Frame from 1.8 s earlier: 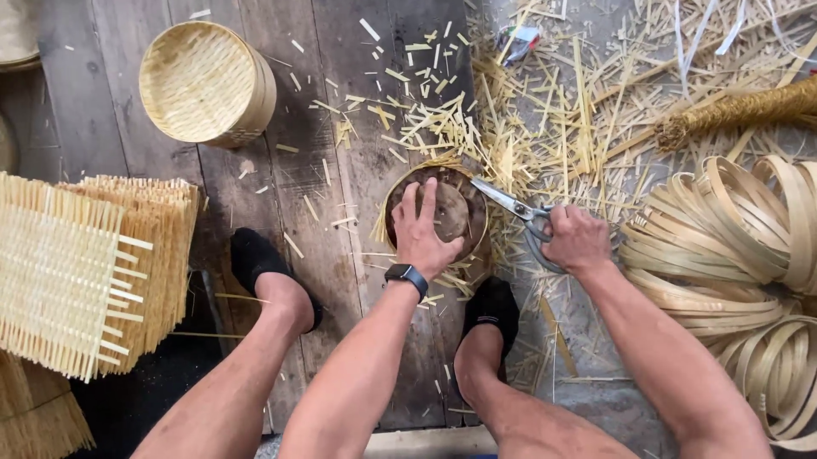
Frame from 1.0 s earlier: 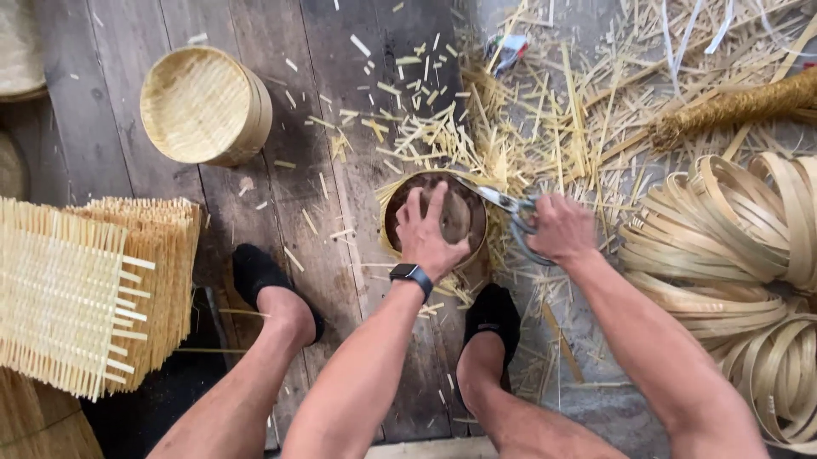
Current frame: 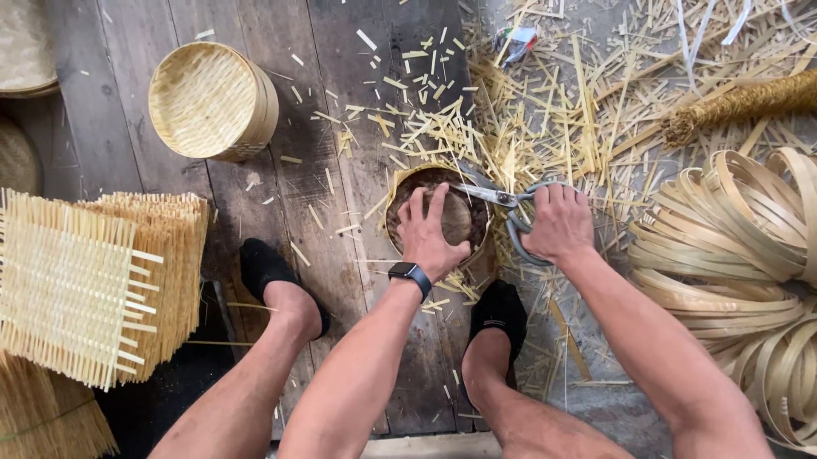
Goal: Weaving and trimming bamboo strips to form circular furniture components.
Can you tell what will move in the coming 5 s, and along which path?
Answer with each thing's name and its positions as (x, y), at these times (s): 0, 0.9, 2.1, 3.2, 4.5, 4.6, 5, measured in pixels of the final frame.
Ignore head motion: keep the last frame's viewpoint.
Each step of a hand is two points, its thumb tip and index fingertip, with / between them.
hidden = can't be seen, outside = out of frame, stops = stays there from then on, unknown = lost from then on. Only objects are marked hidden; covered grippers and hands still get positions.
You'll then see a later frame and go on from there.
metal scissors: (512, 201) (513, 204) (524, 207) (522, 207) (565, 203) stops
round dark wooden mold: (438, 215) (438, 223) (441, 223) (438, 231) (459, 234) stops
round woven bamboo tray: (438, 215) (438, 223) (441, 223) (437, 231) (459, 232) stops
left hand: (464, 247)/(443, 183) (466, 255)/(456, 193) (453, 257)/(457, 192) (429, 271)/(458, 209) (467, 186)/(459, 184) (470, 185)/(459, 185) (429, 182)/(421, 176)
right hand: (511, 218)/(546, 202) (530, 210)/(548, 206) (555, 218)/(562, 214) (548, 214)/(557, 217) (501, 227)/(504, 218) (497, 224)/(500, 221) (501, 236)/(503, 234)

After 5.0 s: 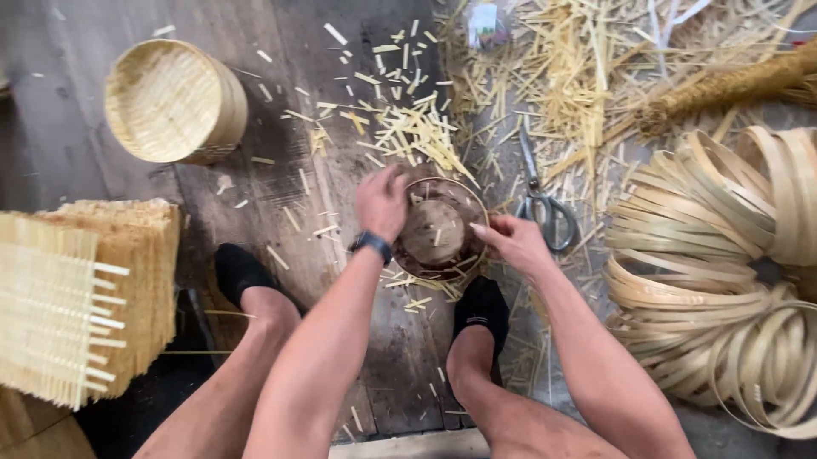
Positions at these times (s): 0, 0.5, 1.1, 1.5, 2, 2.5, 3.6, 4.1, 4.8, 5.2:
round dark wooden mold: (438, 227) (436, 231) (434, 223) (458, 248) (461, 252) (478, 270) (520, 261) (501, 261) (412, 229) (370, 247)
round woven bamboo tray: (438, 227) (438, 228) (435, 221) (439, 222) (442, 231) (417, 227) (174, 94) (161, 99) (150, 101) (150, 101)
left hand: (404, 177)/(397, 172) (395, 219)/(385, 217) (414, 255)/(417, 253) (442, 251)/(417, 212) (439, 233)/(431, 209) (368, 211)/(387, 208) (211, 166)/(222, 153) (196, 163)/(203, 149) (390, 231)/(384, 223) (135, 122)/(122, 130)
right hand: (480, 230)/(483, 228) (486, 238)/(486, 239) (476, 250)/(470, 249) (443, 246)/(479, 209) (455, 258)/(479, 211) (518, 239)/(484, 234) (574, 246)/(540, 225) (555, 248)/(529, 220) (489, 217)/(477, 211) (439, 163)/(445, 135)

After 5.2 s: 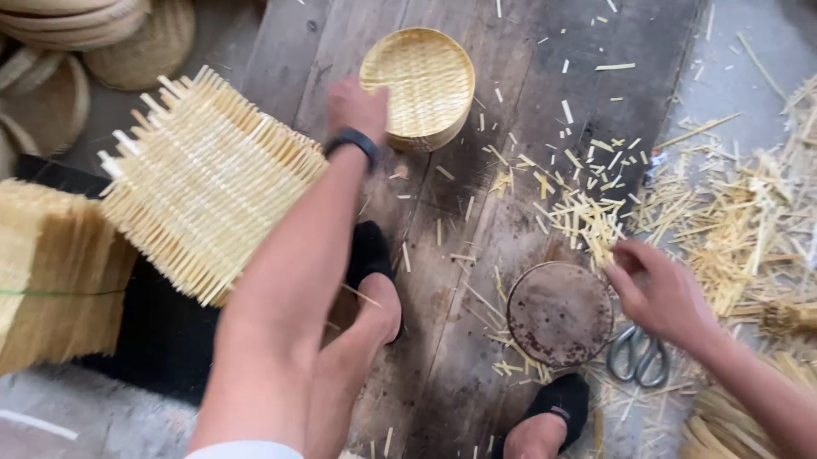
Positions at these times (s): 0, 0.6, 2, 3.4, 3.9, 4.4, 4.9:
square woven bamboo mat: (204, 185) (204, 185) (204, 185) (166, 149) (574, 303) (519, 273) (528, 278)
left hand: (385, 91)/(362, 87) (368, 96)/(375, 94) (372, 95)/(375, 77) (124, 215)/(114, 180) (582, 265)/(591, 266) (466, 266)/(457, 254) (488, 318)/(458, 319)
right hand: (614, 272)/(620, 252) (480, 99)/(485, 95) (484, 87)/(478, 64) (555, 344)/(541, 341) (615, 334)/(609, 317) (560, 291)/(561, 283) (566, 295)/(570, 291)

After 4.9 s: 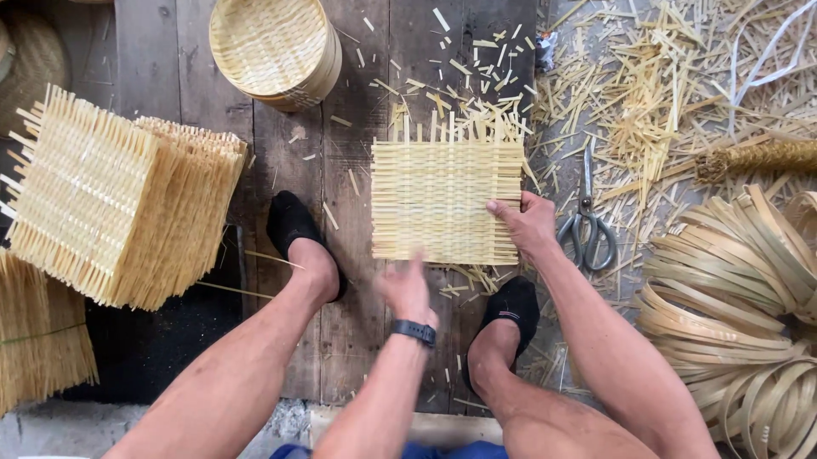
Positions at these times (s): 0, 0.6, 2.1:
square woven bamboo mat: (447, 201) (438, 191) (481, 237)
left hand: (419, 253)/(396, 264) (436, 254)/(439, 254) (587, 208)/(603, 226)
right hand: (489, 204)/(494, 199) (594, 218)/(599, 210) (711, 440)/(707, 420)

